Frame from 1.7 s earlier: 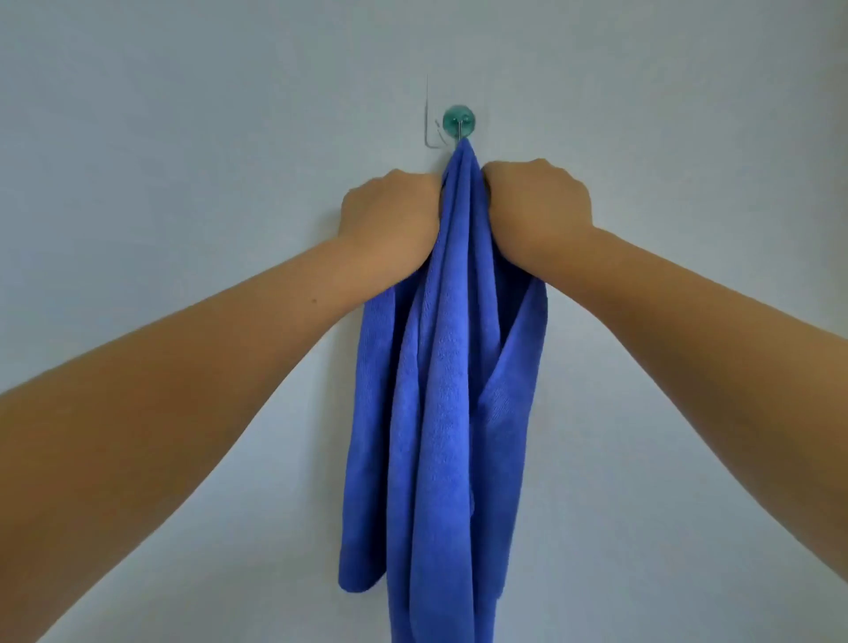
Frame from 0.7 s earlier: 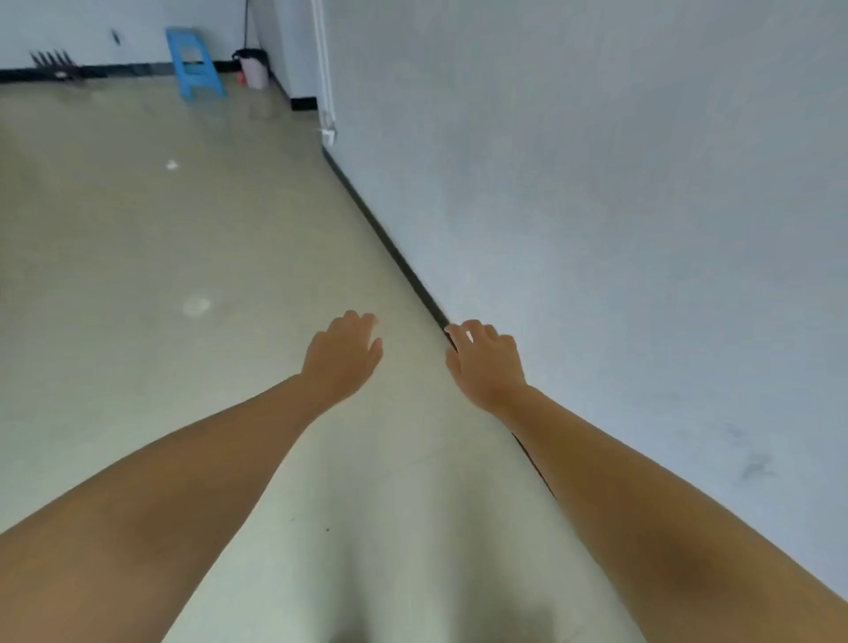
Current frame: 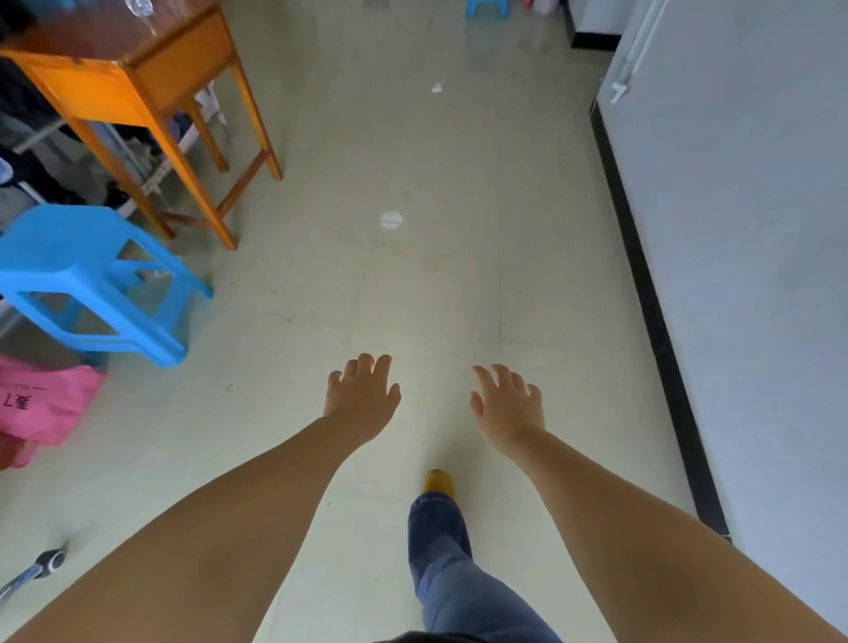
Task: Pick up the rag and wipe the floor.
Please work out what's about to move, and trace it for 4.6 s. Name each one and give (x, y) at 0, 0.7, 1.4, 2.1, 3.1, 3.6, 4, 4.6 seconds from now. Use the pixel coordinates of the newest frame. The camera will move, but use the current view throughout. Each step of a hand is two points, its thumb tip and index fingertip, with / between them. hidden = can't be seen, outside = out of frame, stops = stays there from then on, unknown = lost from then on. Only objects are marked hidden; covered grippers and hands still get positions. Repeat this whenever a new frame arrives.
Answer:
left hand: (394, 380)/(384, 355) (335, 151)/(330, 143) (372, 34)/(370, 32) outside outside outside outside outside
right hand: (476, 390)/(477, 365) (391, 158)/(394, 153) (416, 46)/(420, 46) outside outside outside outside outside

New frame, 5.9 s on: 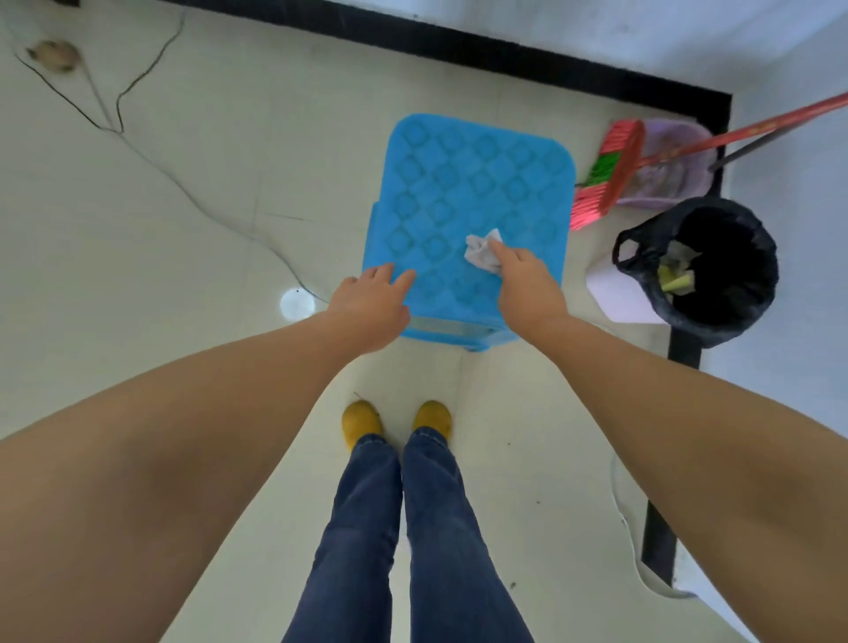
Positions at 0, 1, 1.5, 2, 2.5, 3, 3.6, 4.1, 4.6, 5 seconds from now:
small pale lavender rag: (485, 252) outside outside outside outside outside outside outside outside outside
left hand: (405, 299)/(408, 262) outside outside outside outside outside outside outside outside outside
right hand: (511, 285)/(492, 232) outside outside outside outside outside outside outside outside outside

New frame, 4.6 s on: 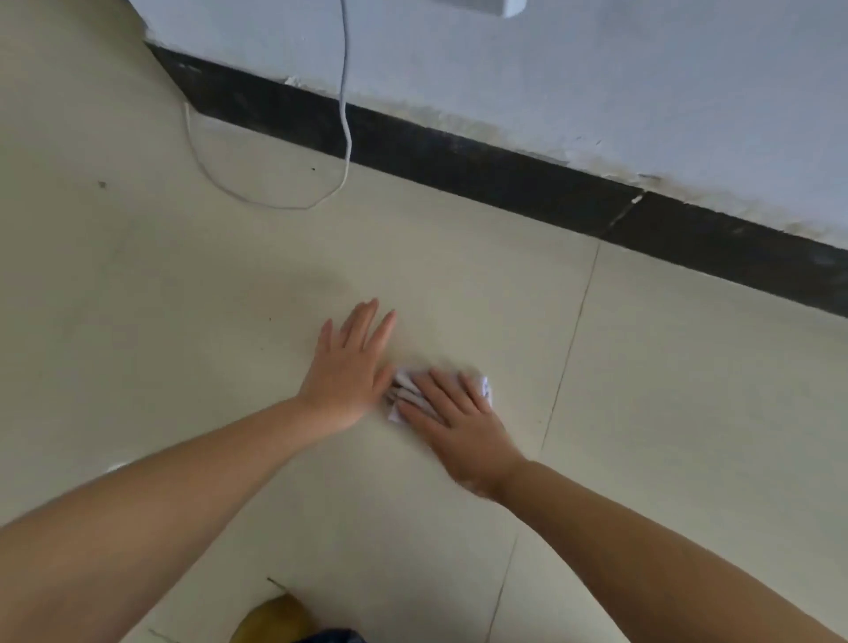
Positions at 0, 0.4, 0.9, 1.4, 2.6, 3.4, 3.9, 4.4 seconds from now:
small pale lavender rag: (437, 395) (534, 251) (437, 298) (379, 515) (532, 426) (528, 289) (590, 373) (815, 533)
left hand: (390, 365)/(387, 323) (374, 345)/(375, 309) (352, 263)/(372, 284) (403, 287)/(414, 277) (457, 357)/(446, 323) (460, 359)/(445, 323) (447, 331)/(474, 293) (448, 339)/(468, 295)
right hand: (440, 438)/(410, 405) (509, 275)/(518, 239) (425, 331)/(411, 302) (380, 536)/(363, 529) (501, 475)/(499, 426) (513, 309)/(512, 271) (551, 393)/(564, 354) (762, 512)/(807, 500)

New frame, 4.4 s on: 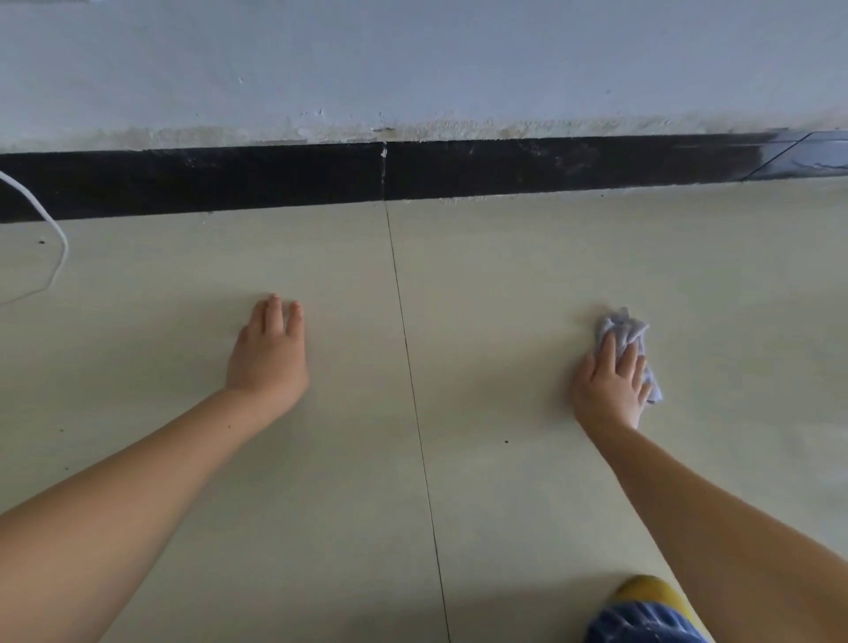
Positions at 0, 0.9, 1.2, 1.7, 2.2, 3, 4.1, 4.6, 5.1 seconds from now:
small pale lavender rag: (625, 353) (380, 516) (620, 361) (541, 320) (400, 297) (411, 410) (692, 251) (565, 226) (515, 327)
left hand: (288, 349)/(289, 299) (312, 341)/(311, 291) (348, 358)/(355, 313) (365, 374)/(363, 330) (363, 372)/(359, 321) (360, 377)/(370, 325) (505, 382)/(453, 359) (506, 376)/(451, 358) (466, 392)/(429, 367)
right hand: (591, 357)/(613, 332) (375, 576)/(354, 525) (595, 376)/(603, 339) (518, 355)/(513, 313) (393, 337)/(380, 310) (391, 468)/(384, 420) (657, 258)/(668, 238) (555, 247)/(534, 220) (517, 373)/(488, 342)

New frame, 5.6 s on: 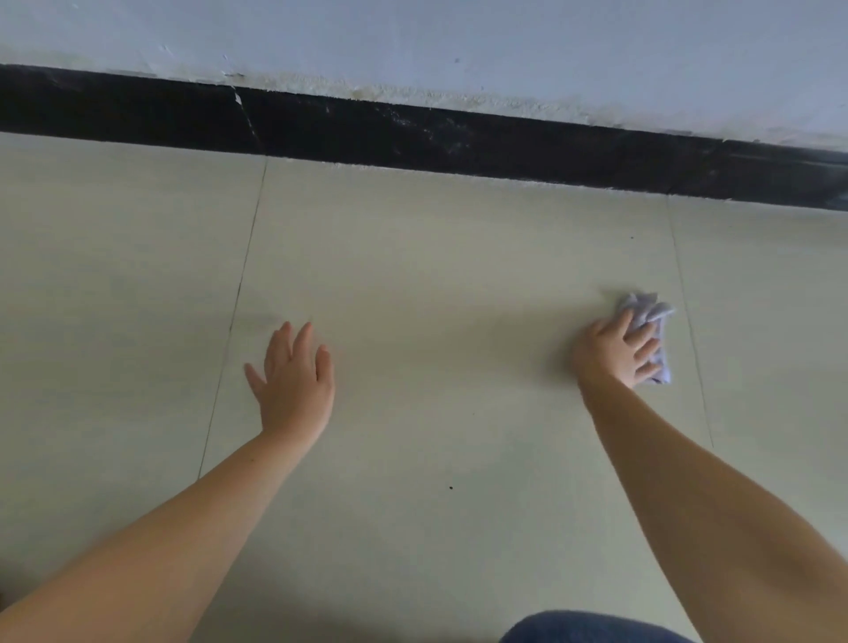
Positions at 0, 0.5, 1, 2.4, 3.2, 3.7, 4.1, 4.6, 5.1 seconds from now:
small pale lavender rag: (647, 335) (537, 425) (375, 477) (425, 295) (439, 262) (532, 234) (645, 231) (476, 379) (598, 354)
left hand: (316, 348)/(306, 322) (368, 373)/(357, 331) (368, 367)/(353, 325) (432, 368)/(387, 333) (428, 369)/(387, 340) (456, 326)/(412, 281) (445, 360)/(388, 315) (427, 335)/(382, 311) (567, 303)/(560, 276)
right hand: (603, 326)/(631, 312) (512, 462)/(516, 416) (384, 536)/(363, 493) (413, 327)/(400, 297) (434, 290)/(419, 260) (505, 259)/(506, 231) (626, 246)/(630, 219) (489, 435)/(461, 404) (548, 377)/(563, 343)

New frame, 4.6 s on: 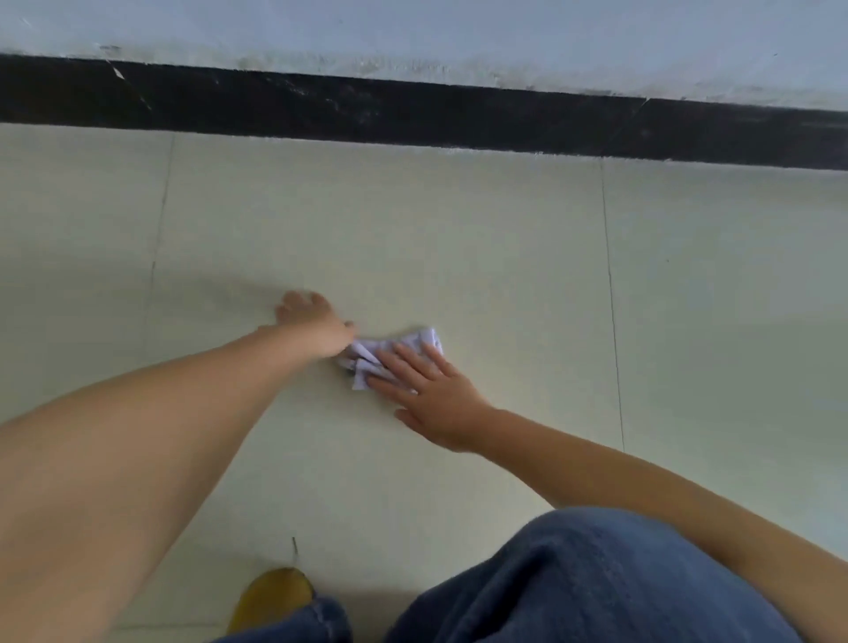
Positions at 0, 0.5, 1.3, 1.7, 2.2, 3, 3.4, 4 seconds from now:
small pale lavender rag: (394, 358) (514, 329) (618, 396) (756, 399) (612, 317) (806, 289) (614, 206) (598, 266)
left hand: (344, 316)/(303, 293) (482, 280)/(481, 251) (518, 322)/(479, 249) (513, 324)/(478, 248) (513, 324)/(479, 248) (552, 323)/(553, 250) (607, 361)/(549, 278) (602, 362)/(545, 283)
right hand: (402, 412)/(380, 382) (464, 354)/(484, 318) (567, 411)/(593, 383) (724, 400)/(741, 377) (599, 348)/(593, 307) (765, 288)/(787, 271) (599, 230)/(593, 197) (591, 303)/(571, 267)

